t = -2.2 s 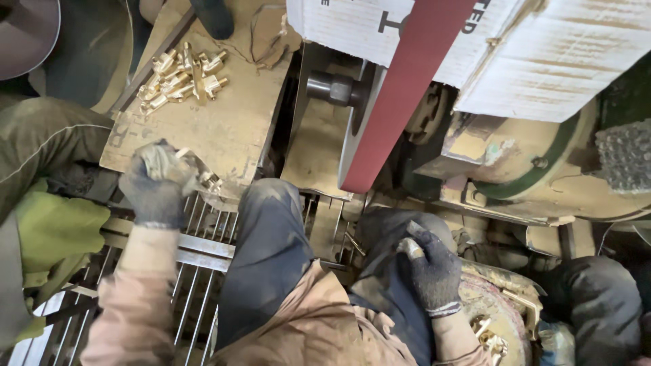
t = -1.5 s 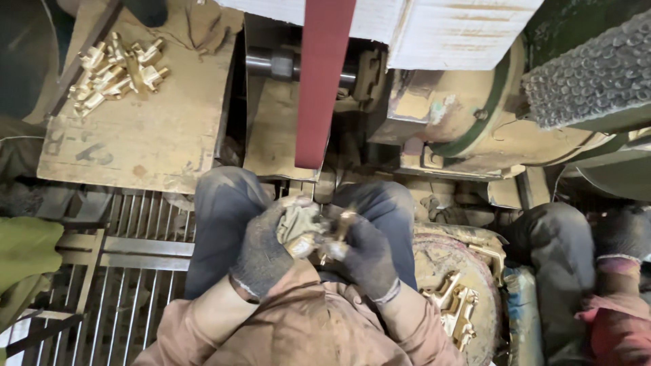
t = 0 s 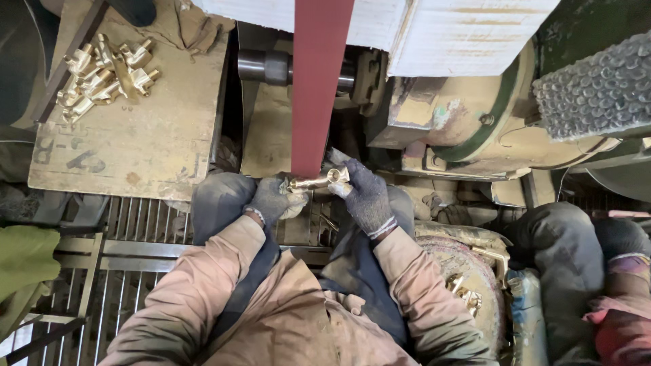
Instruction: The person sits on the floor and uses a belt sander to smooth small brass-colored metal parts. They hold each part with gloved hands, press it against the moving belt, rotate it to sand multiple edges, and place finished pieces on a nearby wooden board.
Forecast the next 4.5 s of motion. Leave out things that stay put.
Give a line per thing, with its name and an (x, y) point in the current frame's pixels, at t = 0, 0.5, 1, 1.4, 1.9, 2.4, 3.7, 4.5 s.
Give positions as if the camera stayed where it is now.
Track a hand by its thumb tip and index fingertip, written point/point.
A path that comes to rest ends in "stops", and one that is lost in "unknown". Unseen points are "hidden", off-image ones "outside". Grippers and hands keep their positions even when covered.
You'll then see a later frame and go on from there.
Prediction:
brass faucet body: (318, 182) (315, 175) (309, 173) (304, 173) (307, 200) (300, 232) (290, 167) (289, 172)
dirty greenish-beige rag: (293, 201) (296, 207) (296, 210) (292, 203) (278, 226) (267, 236) (268, 186) (264, 189)
left hand: (310, 194)/(309, 184) (315, 199)/(314, 188) (313, 195)/(318, 186) (309, 183)/(314, 183) (291, 221)/(297, 201) (276, 247)/(286, 214) (278, 166)/(284, 161) (267, 167)/(279, 160)
right hand: (331, 184)/(339, 168) (322, 161)/(327, 135) (319, 138)/(317, 132) (320, 133)/(314, 140) (339, 191)/(337, 181) (341, 257)/(334, 227) (323, 166)/(316, 167) (318, 183)/(314, 171)

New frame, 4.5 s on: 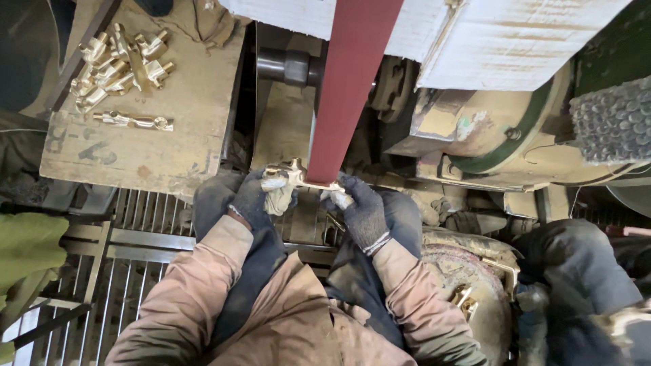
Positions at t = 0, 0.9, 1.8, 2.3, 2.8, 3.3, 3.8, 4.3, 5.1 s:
brass faucet body: (305, 181) (305, 198) (368, 270) (334, 281) (333, 254) (325, 193) (323, 186) stops
dirty greenish-beige rag: (279, 197) (274, 219) (215, 249) (292, 252) (287, 248) (285, 198) (291, 194) stops
left hand: (283, 175)/(295, 168) (280, 201)/(293, 192) (244, 270)/(208, 222) (301, 283)/(305, 244) (300, 258)/(307, 234) (293, 202)/(297, 184) (303, 182)/(306, 176) (303, 174)/(308, 173) (304, 175)/(311, 172)
right hand: (334, 194)/(331, 180) (337, 212)/(332, 196) (389, 254)/(356, 252) (358, 296)/(349, 269) (353, 270)/(357, 241) (342, 201)/(344, 184) (345, 188)/(343, 175) (342, 172)/(340, 180) (347, 167)/(342, 173)

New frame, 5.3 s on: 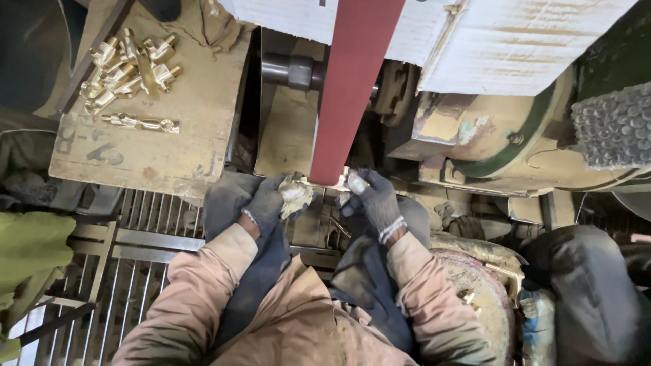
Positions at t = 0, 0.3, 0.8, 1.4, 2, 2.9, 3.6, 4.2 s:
brass faucet body: (328, 185) (327, 184) (334, 188) (349, 238) (343, 196) (342, 258) (487, 310) (485, 337)
dirty greenish-beige rag: (296, 196) (297, 197) (303, 203) (302, 236) (308, 202) (306, 236) stops
left hand: (306, 182)/(314, 182) (308, 186)/(314, 184) (308, 199)/(317, 190) (313, 240)/(323, 231) (315, 193)/(322, 188) (312, 240)/(329, 220) (317, 239)/(325, 226) (313, 242)/(323, 227)
right hand: (352, 174)/(345, 176) (354, 175)/(345, 177) (358, 175)/(353, 188) (372, 252)/(369, 229) (366, 202)/(363, 190) (356, 310)/(347, 272) (480, 348)/(480, 324) (498, 365)/(510, 359)

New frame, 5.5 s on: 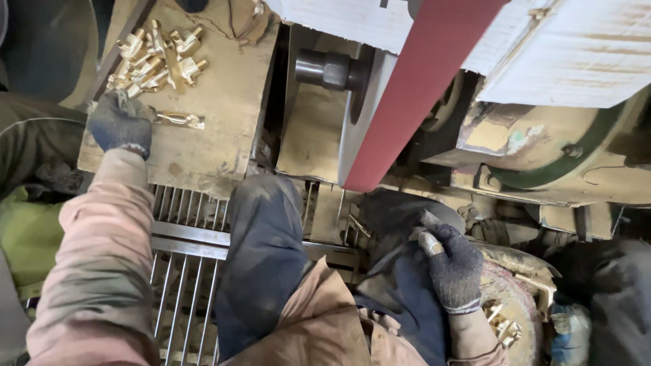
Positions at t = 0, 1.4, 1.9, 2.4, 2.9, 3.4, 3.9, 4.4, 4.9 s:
brass faucet body: (168, 118) (344, 249) (360, 244) (357, 192) (352, 187) (351, 185) (344, 191) (340, 191) (355, 213)
dirty greenish-beige rag: (118, 102) (318, 280) (337, 262) (337, 224) (335, 215) (337, 223) (338, 223) (337, 219) (316, 250)
left hand: (146, 97)/(131, 87) (316, 278)/(321, 265) (353, 287)/(351, 253) (352, 232)/(351, 213) (352, 216)/(347, 201) (354, 222)/(353, 210) (353, 218)/(357, 212) (350, 208)/(356, 206) (329, 265)/(334, 233)
right hand: (424, 236)/(424, 223) (377, 317)/(387, 280) (417, 303)/(418, 263) (404, 237)/(414, 206) (389, 211)/(400, 192) (385, 189)/(385, 164) (382, 162)/(376, 156) (376, 160)/(371, 168) (419, 244)/(408, 223)

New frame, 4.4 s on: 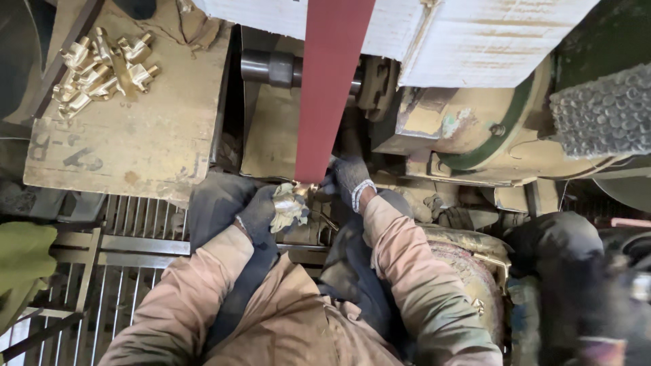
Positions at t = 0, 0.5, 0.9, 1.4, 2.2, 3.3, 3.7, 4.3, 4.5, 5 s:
brass faucet body: (305, 189) (318, 224) (301, 246) (289, 187) (295, 178) (291, 176) (295, 192) (353, 265) (378, 270) (325, 299)
dirty greenish-beige rag: (288, 207) (264, 237) (262, 245) (260, 197) (268, 192) (265, 188) (260, 206) (284, 281) (204, 243) (288, 266)
left hand: (300, 196)/(306, 194) (276, 249)/(282, 220) (268, 258)/(282, 222) (272, 186)/(275, 163) (280, 176)/(284, 168) (271, 157)/(282, 161) (270, 174)/(283, 183) (281, 286)/(294, 264) (194, 239)/(213, 234) (294, 271)/(303, 257)
right hand: (320, 147)/(317, 156) (356, 219)/(349, 202) (338, 266)/(333, 232) (325, 199)/(321, 186) (328, 178)/(322, 179) (320, 186)/(316, 188) (319, 197)/(318, 195) (375, 246)/(351, 233) (398, 251)/(372, 239) (327, 289)/(318, 266)

